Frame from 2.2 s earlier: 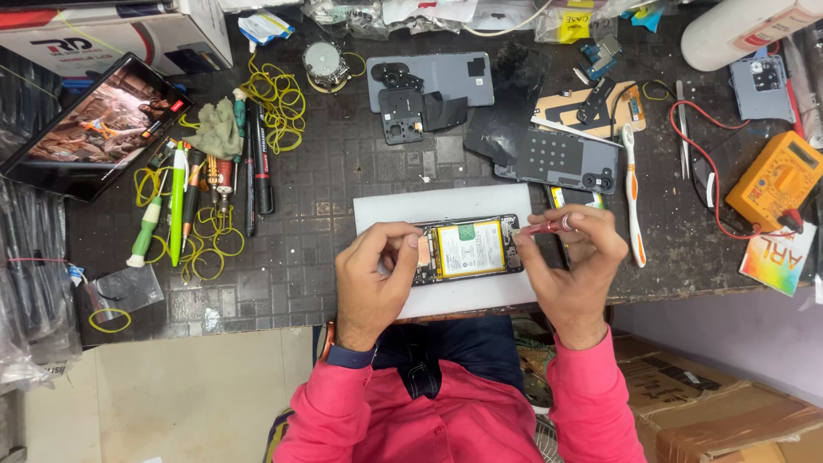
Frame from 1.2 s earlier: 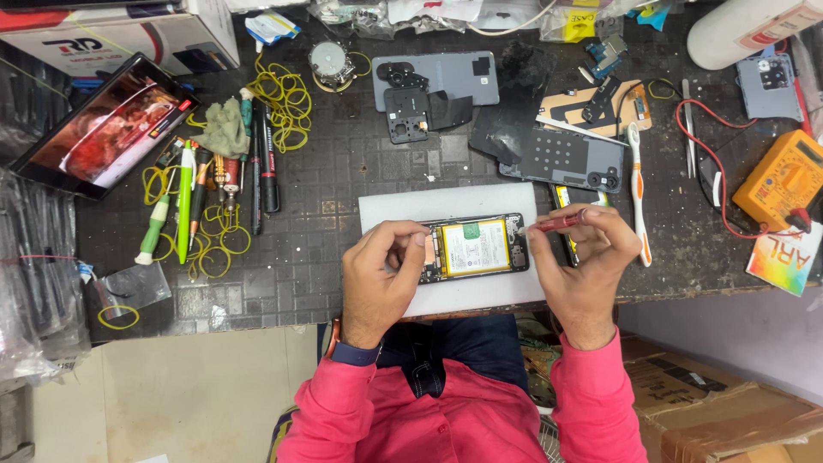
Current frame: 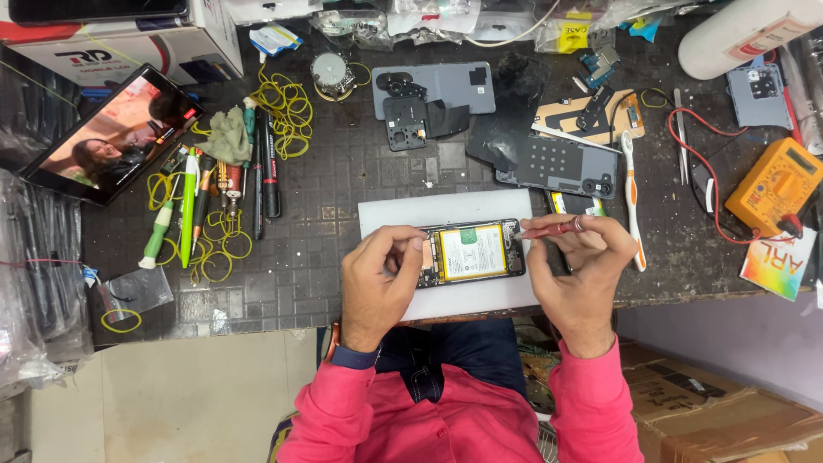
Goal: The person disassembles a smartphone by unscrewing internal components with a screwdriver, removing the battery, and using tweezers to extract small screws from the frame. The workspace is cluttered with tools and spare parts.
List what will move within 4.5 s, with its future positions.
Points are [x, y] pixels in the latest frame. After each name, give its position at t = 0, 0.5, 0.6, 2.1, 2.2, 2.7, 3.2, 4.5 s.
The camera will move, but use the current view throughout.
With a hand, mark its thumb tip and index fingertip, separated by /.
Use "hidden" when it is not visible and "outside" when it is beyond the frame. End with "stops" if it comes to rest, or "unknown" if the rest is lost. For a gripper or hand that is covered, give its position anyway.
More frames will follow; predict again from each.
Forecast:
red precision screwdriver: [552, 230] [548, 228] [552, 227] [561, 232] [571, 229] [576, 242] [559, 247] [560, 248]
left hand: [416, 240]/[417, 235] [417, 239]/[418, 236] [416, 239]/[417, 236] [497, 261]/[488, 256] [489, 250]/[478, 248] [437, 148]/[430, 151] [442, 148]/[433, 130] [479, 286]/[459, 226]
right hand: [533, 240]/[580, 214] [526, 239]/[582, 217] [531, 240]/[581, 212] [537, 241]/[605, 214] [548, 237]/[621, 218] [549, 245]/[614, 238] [538, 248]/[588, 247] [536, 253]/[596, 243]

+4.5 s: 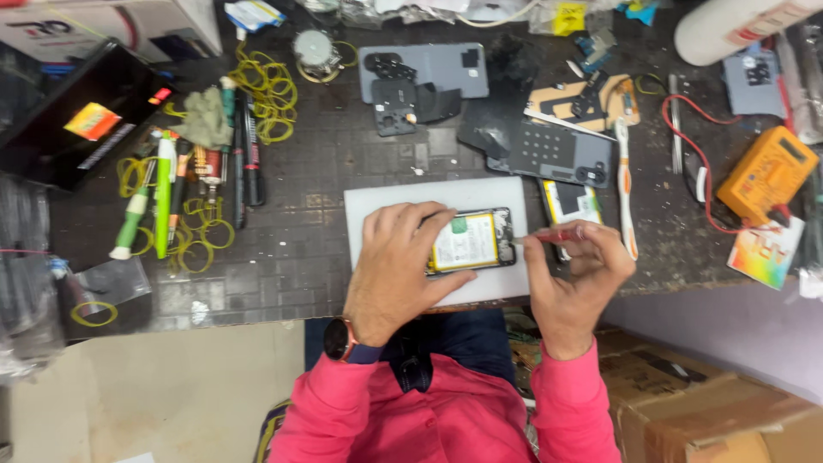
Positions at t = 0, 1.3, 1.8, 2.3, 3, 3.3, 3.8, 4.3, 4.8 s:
red precision screwdriver: [554, 235] [553, 229] [554, 238] [558, 230] [570, 237] [570, 231] [578, 216] [575, 221] [568, 224]
left hand: [471, 274]/[450, 212] [471, 280]/[451, 215] [471, 279]/[451, 215] [474, 278]/[454, 213] [495, 258]/[484, 239] [494, 258]/[487, 256] [513, 235]/[506, 219] [443, 138]/[443, 135] [444, 135]/[440, 104]
right hand: [529, 240]/[592, 229] [531, 240]/[588, 220] [536, 248]/[584, 232] [527, 242]/[590, 216] [529, 247]/[616, 220] [532, 244]/[618, 211] [539, 222]/[631, 200] [539, 227]/[618, 210] [536, 224]/[603, 214]

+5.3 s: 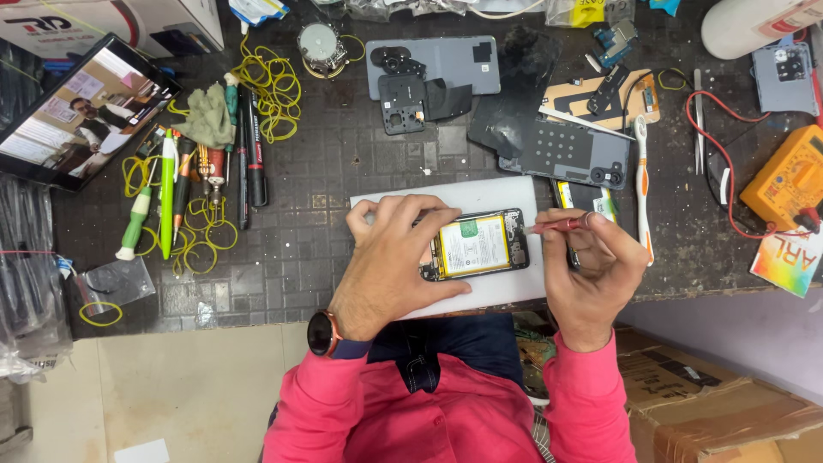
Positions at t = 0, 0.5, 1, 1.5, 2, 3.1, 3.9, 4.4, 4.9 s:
red precision screwdriver: [561, 224] [560, 227] [560, 228] [561, 223] [557, 230] [573, 228] [591, 239] [595, 242] [583, 220]
left hand: [467, 296]/[458, 216] [459, 280]/[457, 216] [459, 282]/[457, 218] [457, 284]/[456, 217] [457, 283]/[456, 217] [459, 283]/[455, 219] [464, 284]/[459, 216] [514, 256]/[517, 243] [441, 169]/[449, 156]
right hand: [549, 231]/[596, 216] [549, 232]/[597, 222] [538, 235]/[598, 223] [546, 229]/[601, 218] [547, 234]/[597, 219] [559, 228]/[612, 226] [565, 241]/[637, 232] [572, 241]/[651, 231] [559, 220]/[627, 209]

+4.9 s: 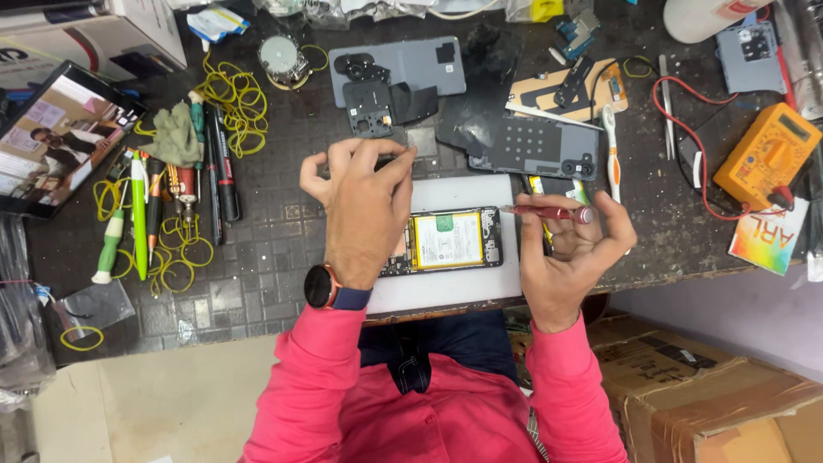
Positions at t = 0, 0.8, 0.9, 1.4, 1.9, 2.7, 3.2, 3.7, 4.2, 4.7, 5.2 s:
red precision screwdriver: [550, 212] [552, 213] [553, 214] [536, 210] [516, 200] [530, 200] [525, 198] [526, 198] [530, 198] stops
left hand: [407, 171]/[414, 158] [390, 163]/[389, 130] [392, 162]/[383, 124] [450, 267]/[421, 206] [444, 283]/[417, 214] stops
right hand: [529, 214]/[590, 199] [530, 215]/[586, 200] [532, 216]/[587, 202] [517, 211]/[569, 204] [511, 203]/[551, 186] [516, 209]/[558, 191] [507, 209]/[549, 189] [511, 205]/[557, 186] [512, 204]/[560, 188] stops

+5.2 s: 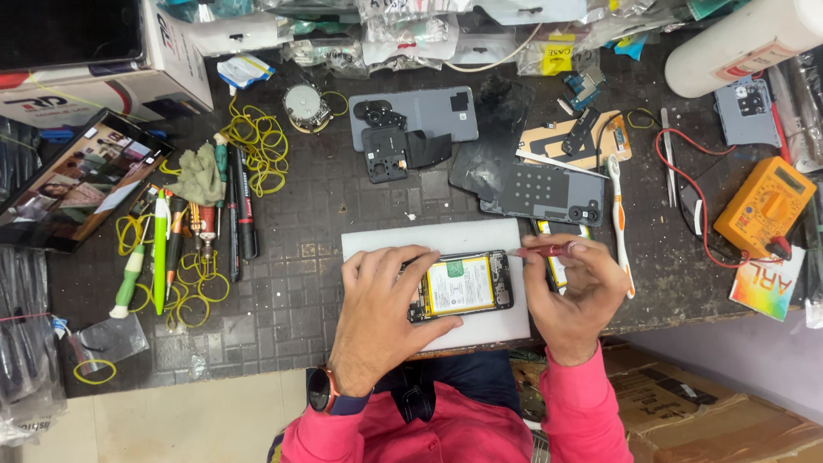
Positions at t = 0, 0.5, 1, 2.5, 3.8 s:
left hand: [456, 323]/[434, 257] [457, 324]/[433, 258] [455, 325]/[434, 257] [416, 201]/[420, 188] [438, 274]/[434, 261]
right hand: [530, 249]/[577, 244] [537, 256]/[579, 247] [526, 258]/[569, 246] [528, 253]/[576, 244] [513, 257]/[556, 244]

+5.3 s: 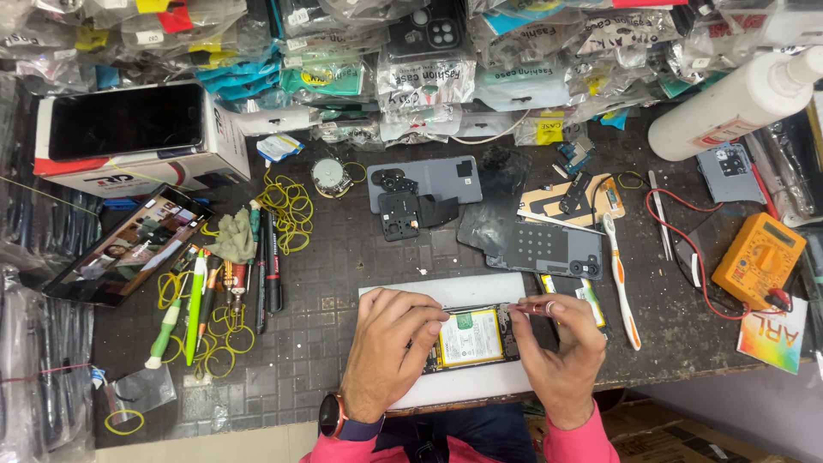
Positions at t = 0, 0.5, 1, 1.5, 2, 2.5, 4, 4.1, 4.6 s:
red precision screwdriver: [531, 309] [532, 309] [531, 306] [527, 306] [533, 307] [546, 302] [568, 358] [567, 360] [545, 366]
left hand: [437, 325]/[440, 319] [438, 323]/[439, 318] [437, 322]/[438, 317] [437, 323]/[439, 319] [436, 323]/[439, 318] [436, 322]/[439, 318] [427, 249]/[420, 244] [427, 248]/[420, 243] [430, 243]/[423, 235]
right hand: [518, 316]/[559, 302] [520, 319]/[562, 303] [521, 313]/[561, 301] [513, 311]/[554, 296] [522, 312]/[560, 296] [531, 308]/[581, 283] [554, 359]/[605, 349] [551, 360]/[602, 351] [536, 364]/[562, 364]

